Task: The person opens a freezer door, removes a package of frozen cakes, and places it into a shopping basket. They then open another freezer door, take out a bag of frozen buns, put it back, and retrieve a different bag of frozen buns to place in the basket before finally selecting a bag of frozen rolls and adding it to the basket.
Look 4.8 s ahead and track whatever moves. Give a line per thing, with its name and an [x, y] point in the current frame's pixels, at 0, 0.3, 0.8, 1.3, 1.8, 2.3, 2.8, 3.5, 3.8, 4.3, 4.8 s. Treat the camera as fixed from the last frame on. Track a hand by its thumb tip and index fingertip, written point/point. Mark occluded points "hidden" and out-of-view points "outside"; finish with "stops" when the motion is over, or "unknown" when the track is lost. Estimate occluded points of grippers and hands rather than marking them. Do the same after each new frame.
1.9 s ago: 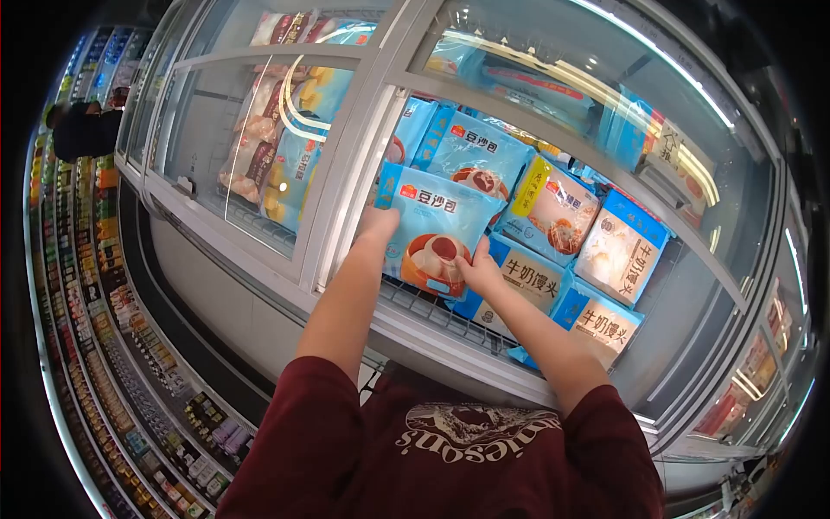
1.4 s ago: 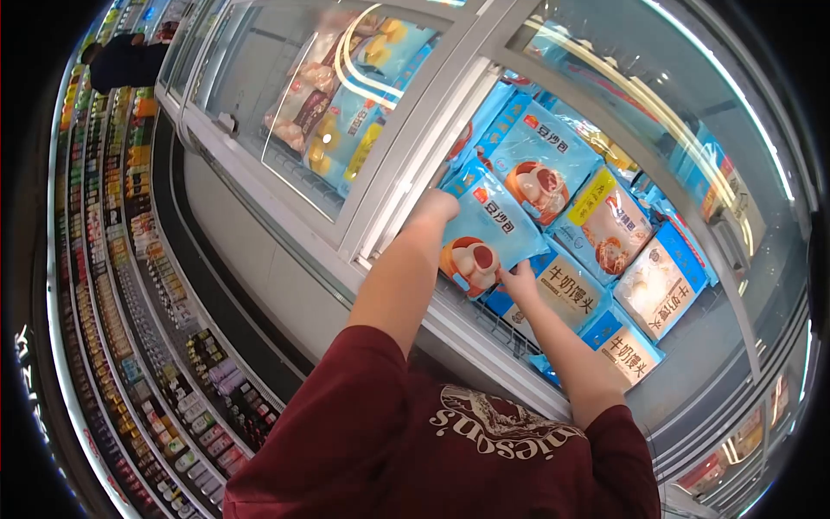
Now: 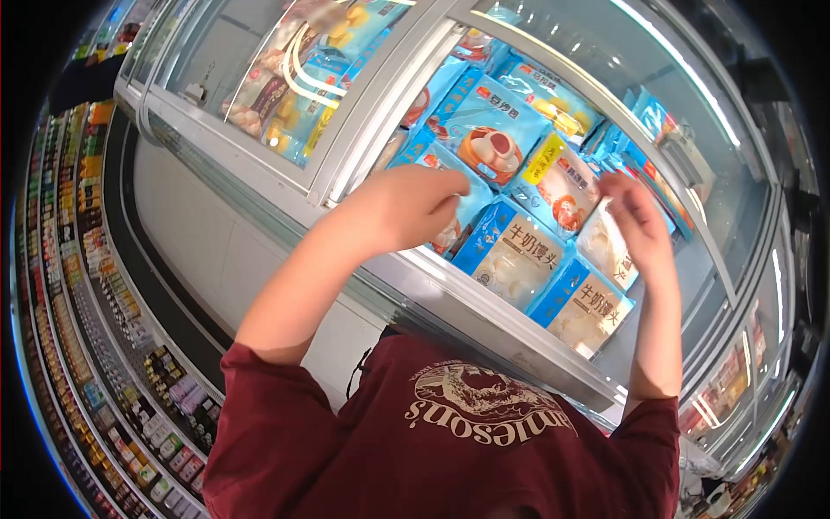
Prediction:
sliding glass freezer door: [648, 84] [660, 106] [662, 129] [610, 229] [601, 232] [599, 210] [587, 195] stops
left hand: [447, 202]/[455, 195] [482, 184]/[498, 171] [623, 167]/[615, 150] [519, 322]/[527, 298] [481, 349]/[505, 331] [481, 346]/[503, 327] [223, 145]/[215, 122] [196, 97]/[191, 99] [196, 95]/[193, 99] [258, 180]/[249, 156] [254, 166]/[246, 155]
right hand: [611, 203]/[606, 179] [661, 162]/[684, 145] [653, 195]/[673, 179] [548, 340]/[579, 324] [531, 362]/[562, 358] [512, 373]/[566, 355] [514, 364]/[569, 343] [497, 366]/[565, 338] [499, 364]/[564, 339] [497, 366]/[568, 342] [511, 367]/[569, 344]

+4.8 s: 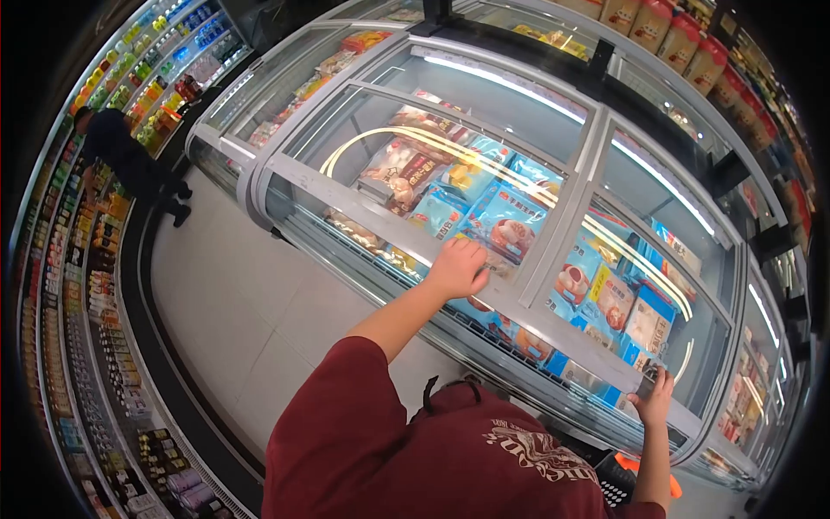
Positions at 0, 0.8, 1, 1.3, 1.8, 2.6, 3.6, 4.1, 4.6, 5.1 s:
black shopping basket with orange handle: [616, 476] [616, 476] [616, 476] [616, 476] [616, 476] outside outside outside outside [701, 507]
left hand: [484, 271]/[481, 261] [396, 190]/[389, 193] [444, 215]/[438, 202] [608, 387]/[628, 365] [664, 401]/[675, 384] [667, 397]/[684, 384] [689, 490]/[700, 483] [720, 469]/[730, 460] [736, 452]/[744, 439] [735, 450]/[743, 438]
right hand: [629, 401]/[662, 367] [632, 398]/[663, 367] [632, 399]/[667, 370] [604, 447]/[628, 433] [630, 507]/[633, 504] [653, 516]/[653, 514] outside outside [715, 513]/[714, 514] [729, 500]/[725, 501]

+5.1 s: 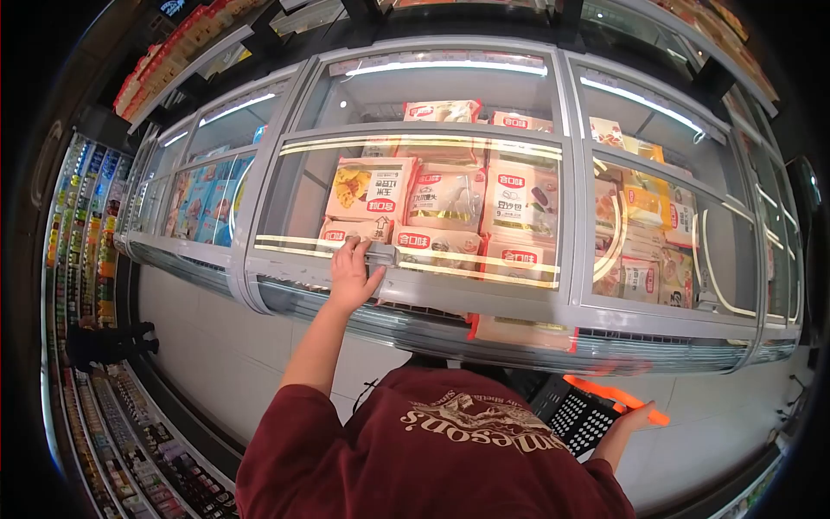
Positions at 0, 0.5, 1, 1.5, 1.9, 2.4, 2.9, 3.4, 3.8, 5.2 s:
black shopping basket with orange handle: [584, 415] [500, 371] stops
sliding glass freezer door: [412, 208] [412, 208] [399, 194] [413, 152] [420, 114] stops
left hand: [383, 270]/[367, 240] [372, 274]/[360, 244] [356, 263]/[351, 221] [378, 186]/[373, 149] [392, 129]/[387, 101] [362, 160]/[358, 141] [338, 249]/[327, 247] [336, 236]/[328, 248] [339, 201]/[330, 198] [327, 197]/[340, 190]
right hand: [655, 401]/[650, 402] [512, 285]/[538, 258] [379, 261]/[384, 228] [394, 181]/[399, 154] [405, 124]/[412, 104] [408, 134]/[414, 116] [369, 245]/[392, 246] [375, 239]/[394, 240] [373, 201]/[390, 205] [460, 185]/[444, 194]

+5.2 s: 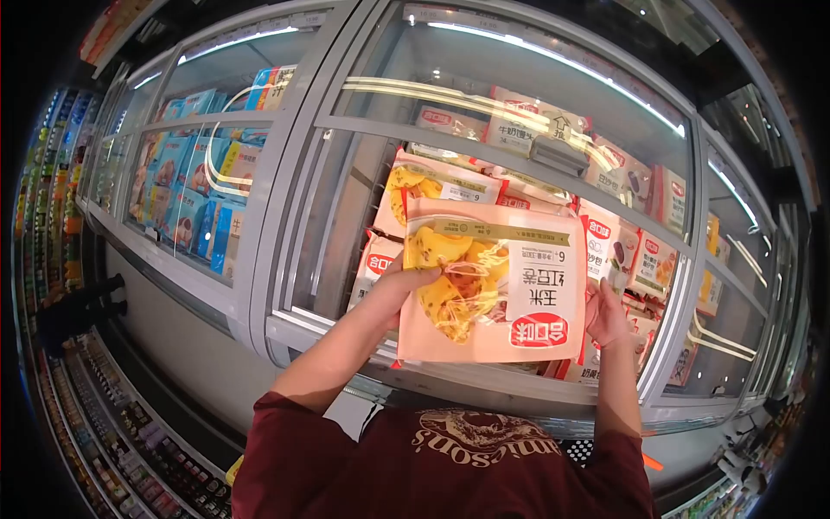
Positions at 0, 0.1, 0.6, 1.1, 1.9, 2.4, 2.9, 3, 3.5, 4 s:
pink bag of corn and red bean rolls: [493, 283] [448, 242] [375, 187] [370, 188] [464, 229] [480, 278] [560, 291] [595, 310] [601, 400] [585, 510]
pink bag of corn and red bean rolls: [441, 188] [441, 188] [451, 196] [448, 192] [575, 244] [602, 350] [764, 451] hidden outside hidden
left hand: [438, 274]/[444, 247] [398, 239]/[396, 208] [351, 198]/[338, 182] [346, 193]/[333, 181] [395, 202]/[413, 201] [415, 265]/[432, 252] [435, 350]/[455, 245] [503, 391]/[516, 285] [567, 405]/[584, 369] outside/[604, 513]
right hand: [601, 278]/[575, 277] [575, 258]/[550, 262] [472, 206]/[499, 207] [478, 201]/[479, 196] [559, 225]/[544, 220] [564, 282]/[541, 274] [641, 355]/[700, 264] [664, 377]/[711, 290] [646, 461]/[683, 415] outside

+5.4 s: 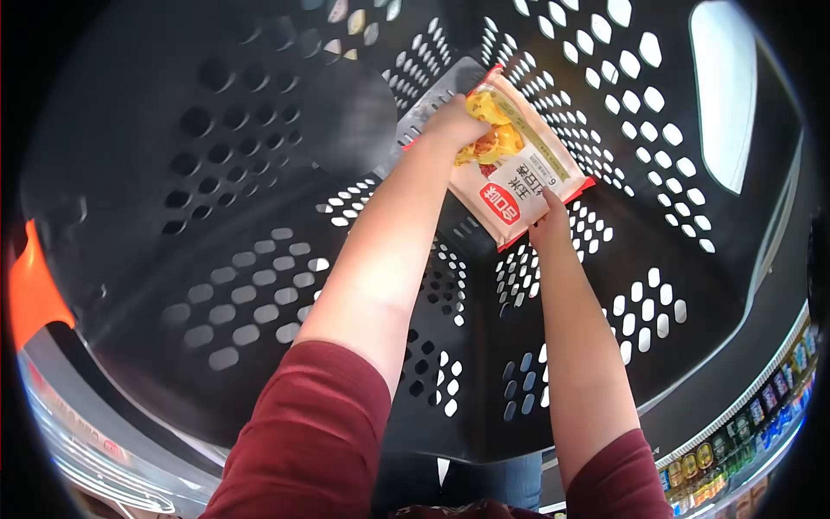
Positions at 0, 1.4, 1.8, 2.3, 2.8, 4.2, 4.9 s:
black shopping basket with orange handle: [415, 247] [415, 247] [415, 247] [415, 247] [554, 85] hidden hidden
sliding glass freezer door: hidden [58, 368] [61, 349] [84, 408] [87, 410] [67, 412] [67, 412]
pink bag of corn and red bean rolls: [508, 158] hidden hidden [580, 111] stops
left hand: [489, 127]/[467, 107] [70, 436]/[65, 431] [61, 406]/[61, 402] [95, 474]/[93, 466] [109, 481]/[109, 473] unknown

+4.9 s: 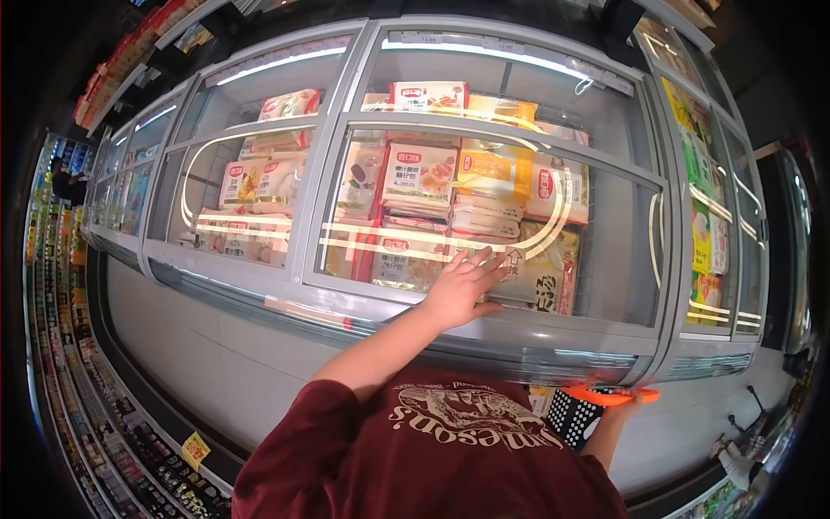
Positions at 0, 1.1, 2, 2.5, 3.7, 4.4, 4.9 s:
black shopping basket with orange handle: [577, 415] [556, 387] stops
sliding glass freezer door: [493, 221] [504, 109] stops
yellow bag of frozen cakes: [493, 169] [493, 169] [496, 151] [502, 169] [423, 167] [429, 174] [446, 231]
left hand: [497, 304]/[504, 270] [517, 131]/[519, 116] [473, 176]/[471, 182] [483, 183]/[478, 188] [408, 192]/[408, 181] [413, 197]/[413, 186] [398, 246]/[413, 246]
right hand: [635, 389]/[634, 381] [522, 136]/[537, 108] [535, 165]/[537, 166] [539, 177]/[534, 179] unknown

